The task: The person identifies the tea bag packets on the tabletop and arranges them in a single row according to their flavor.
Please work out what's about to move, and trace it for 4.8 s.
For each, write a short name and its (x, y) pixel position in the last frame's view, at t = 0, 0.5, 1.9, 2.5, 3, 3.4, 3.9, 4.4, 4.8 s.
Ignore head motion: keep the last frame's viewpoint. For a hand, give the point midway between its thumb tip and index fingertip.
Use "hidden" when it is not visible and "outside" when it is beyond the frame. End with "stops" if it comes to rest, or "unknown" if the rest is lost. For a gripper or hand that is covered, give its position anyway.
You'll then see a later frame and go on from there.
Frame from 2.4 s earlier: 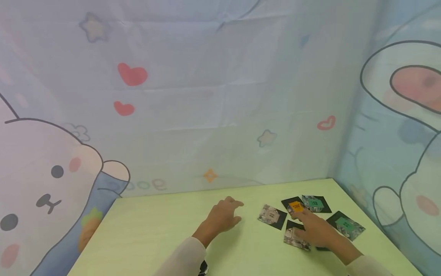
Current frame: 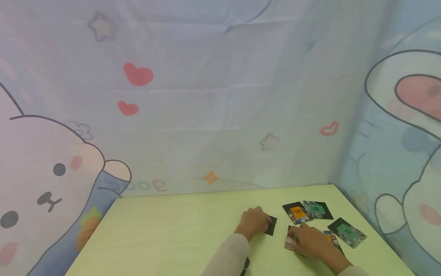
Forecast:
black tea packet with beige label: (265, 223) (253, 223) (205, 224) (186, 226) (173, 228) stops
black tea packet with beige label: (298, 240) (299, 239) (298, 238) (298, 239) (298, 239) (292, 236) (283, 235) (275, 234) (259, 232)
left hand: (264, 218) (253, 217) (208, 217) (190, 219) (179, 221) (177, 221) stops
right hand: (284, 237) (283, 236) (284, 234) (284, 234) (284, 235) (277, 232) (270, 231) (261, 230) (245, 229)

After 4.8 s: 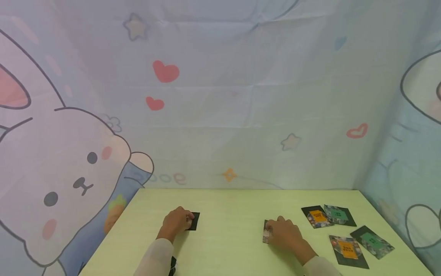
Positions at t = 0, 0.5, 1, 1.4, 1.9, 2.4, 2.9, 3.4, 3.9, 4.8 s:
black tea packet with beige label: (276, 232) (260, 230) (241, 227) (229, 226) (219, 224) (211, 223) stops
right hand: (261, 228) (248, 224) (229, 223) (219, 223) (209, 221) (203, 218) (202, 218) (208, 210) (229, 210) (274, 207)

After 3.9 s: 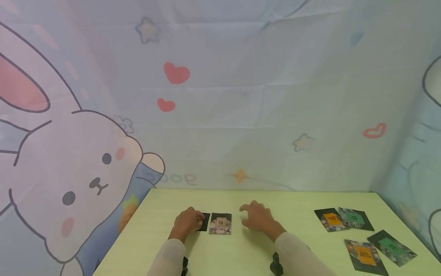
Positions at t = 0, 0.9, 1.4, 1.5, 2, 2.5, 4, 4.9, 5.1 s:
black tea packet with orange label: (331, 219) (331, 219) (332, 219) (332, 219) (333, 220) (332, 220) (307, 221) (287, 223) (282, 223)
right hand: (239, 211) (285, 209) (310, 210) (313, 211) (315, 214) (315, 214) (292, 215) (274, 218) (270, 218)

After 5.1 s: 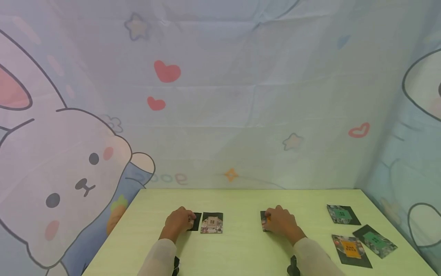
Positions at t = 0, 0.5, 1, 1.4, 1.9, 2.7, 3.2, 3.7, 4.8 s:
black tea packet with orange label: (273, 221) (257, 223) (244, 224) (240, 224) (236, 223) stops
right hand: (261, 216) (247, 217) (235, 218) (230, 218) (227, 218) (228, 216) (245, 218) (278, 224) (331, 244)

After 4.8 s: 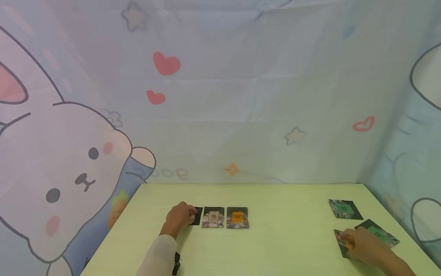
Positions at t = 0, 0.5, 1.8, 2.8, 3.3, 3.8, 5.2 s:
black tea packet with orange label: (354, 245) (351, 244) (314, 233) (284, 226) (273, 221) (265, 220) (263, 218)
right hand: (333, 239) (330, 238) (300, 228) (274, 221) (263, 217) (256, 215) (255, 210)

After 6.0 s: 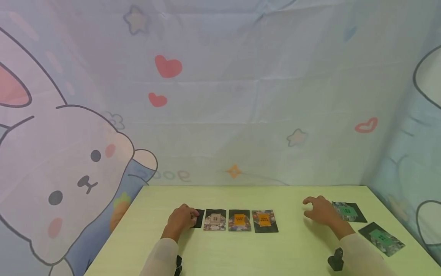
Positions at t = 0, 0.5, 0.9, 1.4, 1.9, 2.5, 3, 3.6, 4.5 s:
black tea packet with green label: (349, 212) (349, 210) (349, 211) (348, 212) (346, 213) (336, 215) (324, 218) (311, 219) (292, 220)
right hand: (298, 203) (327, 200) (333, 205) (333, 205) (330, 206) (321, 209) (309, 210) (297, 212) (280, 214)

